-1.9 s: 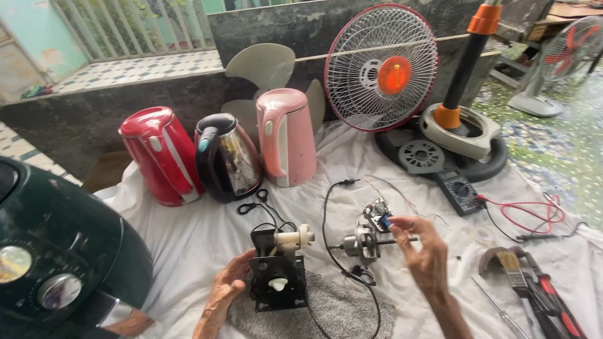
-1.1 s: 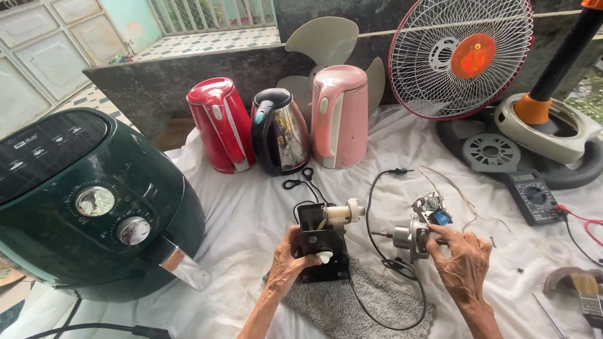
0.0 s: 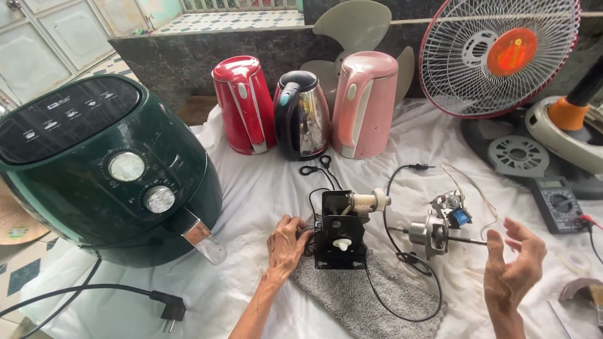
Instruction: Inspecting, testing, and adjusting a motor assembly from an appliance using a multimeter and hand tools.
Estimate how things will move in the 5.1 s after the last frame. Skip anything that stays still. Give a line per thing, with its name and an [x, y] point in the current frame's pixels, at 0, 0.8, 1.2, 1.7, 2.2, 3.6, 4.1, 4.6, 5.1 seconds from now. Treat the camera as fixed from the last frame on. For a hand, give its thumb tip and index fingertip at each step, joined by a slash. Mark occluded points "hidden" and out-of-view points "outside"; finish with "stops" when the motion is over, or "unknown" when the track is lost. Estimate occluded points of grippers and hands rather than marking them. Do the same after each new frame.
black fan mount assembly with white neck: [340, 234] [343, 229] [351, 227] [344, 234] [334, 234] [345, 244] stops
gray towel: [372, 294] [359, 294] [355, 288] [346, 293] [346, 282] [334, 274] [338, 281] stops
left hand: [314, 230]/[304, 227] [311, 233]/[302, 232] [304, 211]/[298, 208] [298, 213]/[296, 208] [300, 212]/[298, 210] [294, 216]/[296, 209] [295, 215]/[296, 210] [293, 217]/[309, 209] [316, 222]/[326, 209]
right hand: [493, 229]/[510, 223] [340, 242]/[349, 214] [348, 241]/[359, 211] [336, 237]/[354, 211] [344, 243]/[351, 214] [341, 267]/[354, 220] [355, 266]/[353, 209] [343, 263]/[356, 213] [373, 247]/[372, 216]

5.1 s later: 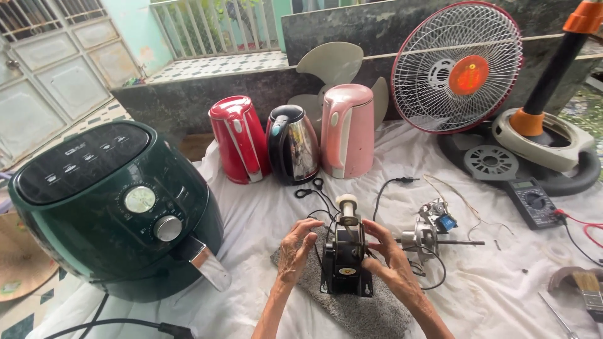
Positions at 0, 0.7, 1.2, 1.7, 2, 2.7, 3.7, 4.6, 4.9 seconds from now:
black fan mount assembly with white neck: [346, 254] [347, 253] [349, 252] [350, 252] [350, 252] [347, 251] [355, 252] [347, 254] [356, 261]
left hand: [314, 236]/[323, 225] [340, 253]/[331, 244] stops
right hand: [368, 254]/[365, 227] [368, 248]/[365, 248] [367, 254]/[368, 244] [367, 247]/[367, 252] [367, 253]/[366, 245] [369, 255]/[369, 245] [371, 256]/[370, 244] [368, 252]/[368, 249] outside/[354, 323]

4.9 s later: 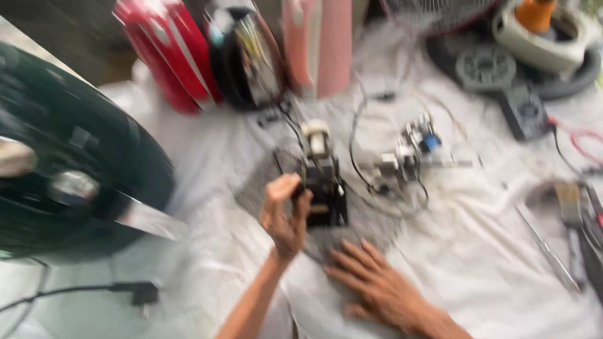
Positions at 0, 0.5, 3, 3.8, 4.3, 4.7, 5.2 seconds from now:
black fan mount assembly with white neck: [322, 184] [306, 170] [311, 171] [313, 173] [316, 177] [319, 180] [324, 183]
small metal washer: hidden hidden hidden hidden [339, 168] [340, 169] [419, 165]
left hand: [295, 180]/[289, 170] [307, 178]/[297, 167] [244, 323]/[260, 271] [340, 206]/[298, 180] [322, 208]/[284, 177] [307, 198]/[290, 166] [297, 187]/[295, 163]
right hand: [335, 292]/[321, 252] outside outside [443, 169]/[437, 161] [342, 170]/[339, 166] [340, 176]/[339, 164] [433, 174]/[434, 162]

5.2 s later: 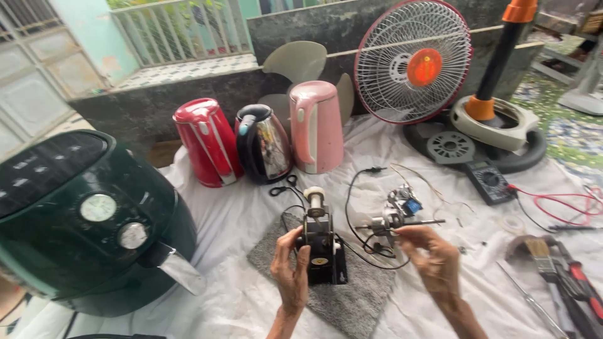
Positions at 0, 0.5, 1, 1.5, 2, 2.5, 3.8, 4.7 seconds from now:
long steel bolt: hidden hidden hidden [308, 238] [287, 244] [326, 281] [467, 242] [467, 242]
small metal washer: [396, 233] [440, 250] stops
left hand: [298, 245]/[297, 228] [300, 237]/[300, 229] [299, 237]/[299, 232] [301, 237]/[302, 236] [262, 233]/[272, 241] [331, 281]/[332, 276] [339, 269]/[307, 234] [320, 277]/[311, 252]
right hand: [409, 241]/[408, 231] [361, 249]/[360, 229] [318, 262]/[324, 212] [323, 264]/[327, 216] [325, 263]/[329, 215] [357, 288]/[346, 263] [343, 259]/[337, 242] [349, 271]/[336, 251]

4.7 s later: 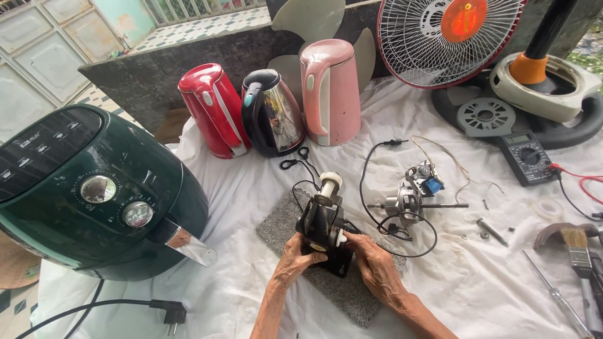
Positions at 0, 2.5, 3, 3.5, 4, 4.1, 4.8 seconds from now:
black fan mount assembly with white neck: [323, 229] [324, 224] [315, 224] [312, 223] [318, 226] stops
long steel bolt: [492, 232] [492, 232] [492, 232] [482, 205] [489, 237] [487, 246] [466, 248]
left hand: [327, 256]/[320, 229] [331, 249]/[308, 226] [327, 250]/[301, 220] [325, 249]/[299, 221] [332, 250]/[308, 222] stops

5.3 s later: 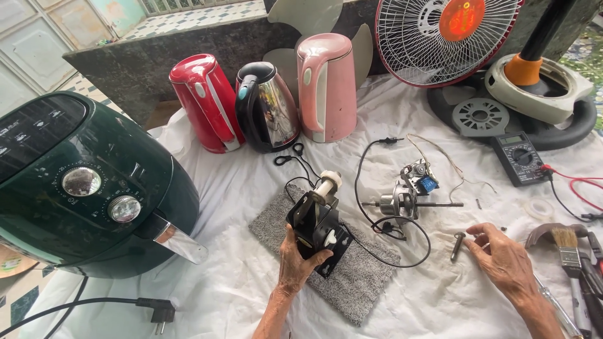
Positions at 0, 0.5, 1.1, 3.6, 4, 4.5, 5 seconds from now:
black fan mount assembly with white neck: [318, 227] [317, 227] [311, 227] [340, 227] [337, 231] stops
left hand: [331, 249]/[305, 216] [331, 249]/[305, 221] [329, 249]/[303, 222] [301, 239]/[300, 230] [313, 245]/[308, 228] stops
right hand: [466, 241]/[471, 232] [377, 215]/[374, 202] [322, 177]/[314, 173] [335, 245]/[350, 215] [338, 251]/[351, 232] [332, 251]/[344, 229] [331, 251]/[343, 227]

